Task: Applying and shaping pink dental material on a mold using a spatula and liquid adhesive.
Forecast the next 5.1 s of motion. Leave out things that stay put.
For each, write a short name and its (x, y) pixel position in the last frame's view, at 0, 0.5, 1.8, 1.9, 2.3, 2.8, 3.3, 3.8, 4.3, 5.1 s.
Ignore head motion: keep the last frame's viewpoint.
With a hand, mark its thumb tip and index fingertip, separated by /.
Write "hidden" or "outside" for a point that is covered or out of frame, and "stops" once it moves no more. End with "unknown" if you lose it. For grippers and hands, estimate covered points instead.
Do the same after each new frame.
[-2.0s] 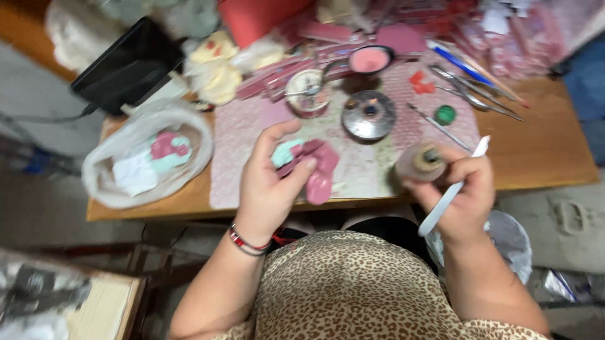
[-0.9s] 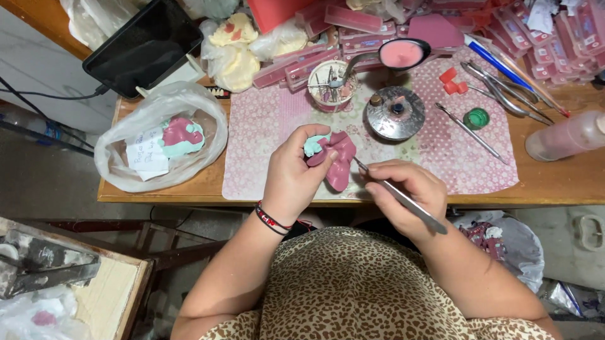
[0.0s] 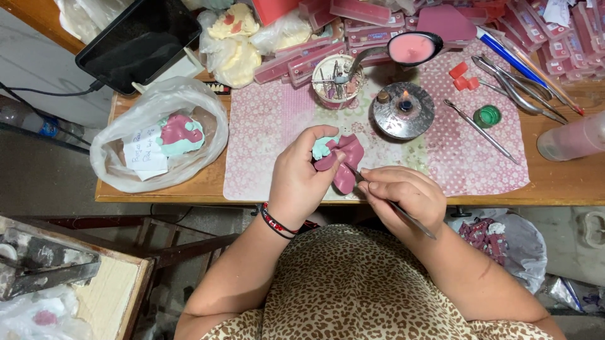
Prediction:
teal dental mold with pink wax: (338, 158) (331, 157) (358, 197) (359, 195) (373, 190) (370, 185) (369, 193) (377, 198) (374, 199) (366, 199)
metal scalpel-like spatula: (392, 202) (393, 199) (416, 197) (418, 197) (425, 197) (433, 207) (434, 209) (431, 213) (434, 218) (449, 231)
left hand: (341, 155)/(334, 132) (332, 155)/(327, 129) (366, 193)/(351, 168) (367, 193)/(349, 163) (370, 190)/(366, 158) (362, 190)/(354, 151) (376, 199)/(369, 154) (382, 206)/(373, 170) (381, 200)/(373, 161) (377, 196)/(371, 173)
right hand: (362, 181)/(370, 190) (364, 180)/(371, 190) (357, 216)/(386, 188) (359, 213)/(387, 188) (370, 199)/(400, 179) (380, 198)/(409, 186) (380, 205)/(416, 191) (371, 220)/(408, 201) (368, 216)/(411, 205) (397, 200)/(433, 206)

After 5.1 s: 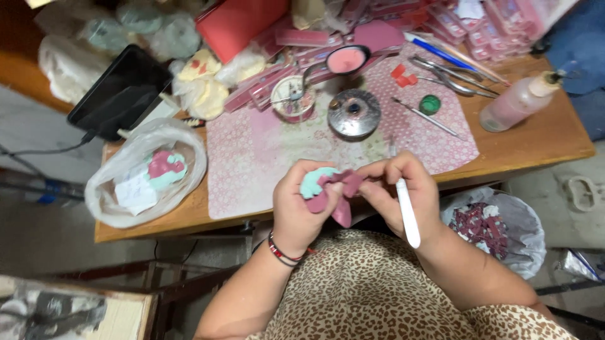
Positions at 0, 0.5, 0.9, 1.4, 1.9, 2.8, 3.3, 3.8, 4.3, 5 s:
teal dental mold with pink wax: (330, 190) (323, 179) (315, 163) (318, 164) (322, 173) (321, 185) (313, 186) stops
plastic squeeze bottle torch: (516, 104) (511, 103) (426, 154) (367, 182) (471, 130) (511, 105) stops
metal scalpel-like spatula: (405, 203) (526, 135) (463, 177) (408, 195) (501, 163) (409, 200) (373, 226) stops
left hand: (339, 185)/(331, 167) (330, 171)/(323, 161) (317, 165)/(310, 141) (312, 170)/(311, 138) (326, 170)/(317, 156) (324, 173)/(317, 158) (318, 174)/(313, 161) stops
right hand: (356, 185)/(388, 184) (492, 113)/(541, 120) (416, 180)/(460, 167) (367, 200)/(406, 195) (456, 144)/(509, 150) (382, 192)/(379, 177) (332, 201)/(347, 208) (329, 197)/(344, 209) (329, 194)/(346, 209) (334, 194)/(349, 210)

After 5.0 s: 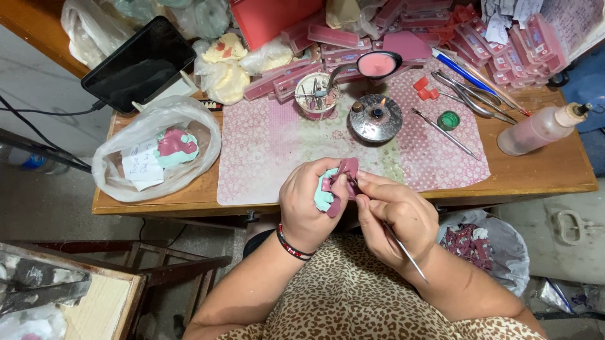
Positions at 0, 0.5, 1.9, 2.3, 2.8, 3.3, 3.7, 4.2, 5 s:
teal dental mold with pink wax: (336, 186) (330, 181) (336, 196) (338, 194) (334, 199) (352, 196) (342, 182) (343, 170) (342, 178)
plastic squeeze bottle torch: (537, 130) (537, 130) (537, 130) (537, 130) (537, 130) (537, 130) (531, 138) (385, 192) (475, 156)
metal scalpel-like spatula: (390, 232) (389, 234) (402, 212) (477, 231) (569, 257) (594, 198) (544, 175) (421, 217) (498, 196)
small pink wax scrap: hidden hidden (358, 185) (422, 186) (528, 221) hidden hidden hidden hidden
left hand: (339, 175)/(337, 163) (335, 174)/(328, 160) (346, 186)/(343, 176) (344, 183)/(342, 172) (343, 194)/(332, 178) (359, 195)/(356, 172) (342, 180)/(345, 155) (338, 180)/(344, 139) (347, 176)/(340, 157)
right hand: (358, 195)/(371, 212) (356, 198)/(368, 214) (357, 188)/(391, 202) (430, 184)/(476, 201) (524, 223)/(560, 239) (555, 161)/(603, 171) (509, 144)/(558, 157) (375, 210)/(418, 208) (455, 172)/(506, 172)

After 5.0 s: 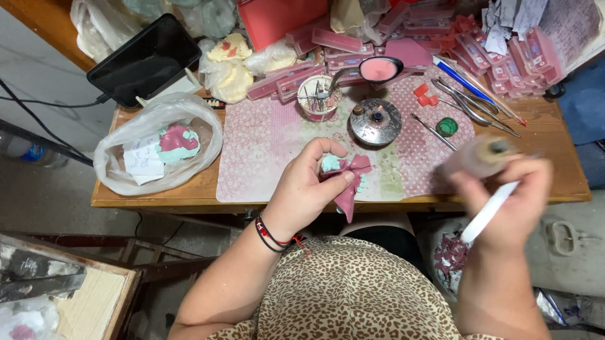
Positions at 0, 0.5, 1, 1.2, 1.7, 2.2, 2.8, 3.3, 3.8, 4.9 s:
teal dental mold with pink wax: (344, 178) (349, 192) (350, 190) (348, 188) (347, 188) (345, 189) (343, 193) (340, 196) (343, 203) (360, 201)
plastic squeeze bottle torch: (475, 161) (533, 136) stops
metal scalpel-like spatula: (497, 201) (543, 168) (484, 212) (439, 216) (407, 237) (402, 235) (414, 243) (432, 239) (400, 216) (571, 257)
left hand: (350, 176)/(342, 157) (357, 188)/(364, 172) (357, 185)/(360, 169) (356, 183)/(358, 165) (355, 187)/(356, 164) (348, 184)/(351, 161) (351, 192)/(354, 174) (352, 193)/(355, 176) (351, 205)/(358, 188) (370, 203)/(370, 186)
right hand: (456, 177)/(505, 178) (512, 144)/(561, 153) (467, 191)/(461, 187) (405, 203)/(416, 185) (361, 203)/(374, 212) (360, 201)/(370, 212) (368, 209)/(378, 218) (379, 217)/(391, 224) (361, 192)/(388, 206) (567, 223)/(567, 218)

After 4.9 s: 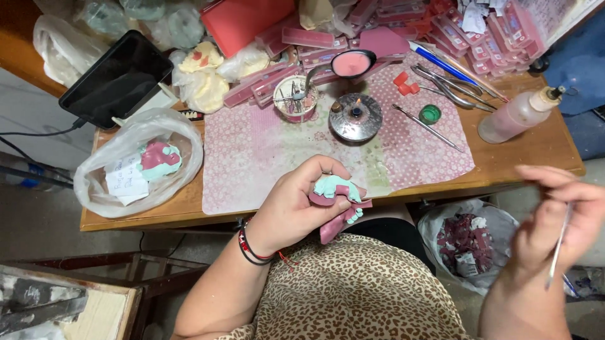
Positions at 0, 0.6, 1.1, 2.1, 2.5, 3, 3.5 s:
teal dental mold with pink wax: (338, 201) (326, 197) (330, 202) (332, 208) (330, 206) (330, 213) (329, 215)
metal scalpel-like spatula: (562, 236) (424, 220) (422, 224) (421, 236) (412, 244) (420, 239) (425, 230)
left hand: (348, 202)/(347, 185) (336, 196)/(341, 171) (340, 202)/(345, 176) (340, 208)/(343, 182) (333, 208)/(340, 184) (341, 215)/(342, 189) (339, 217)/(345, 190)
right hand: (554, 202)/(556, 196) (377, 224)/(380, 213) (373, 223)/(390, 218) (367, 226)/(392, 233) (358, 221)/(384, 236) (365, 229)/(397, 237) (378, 233)/(398, 231)

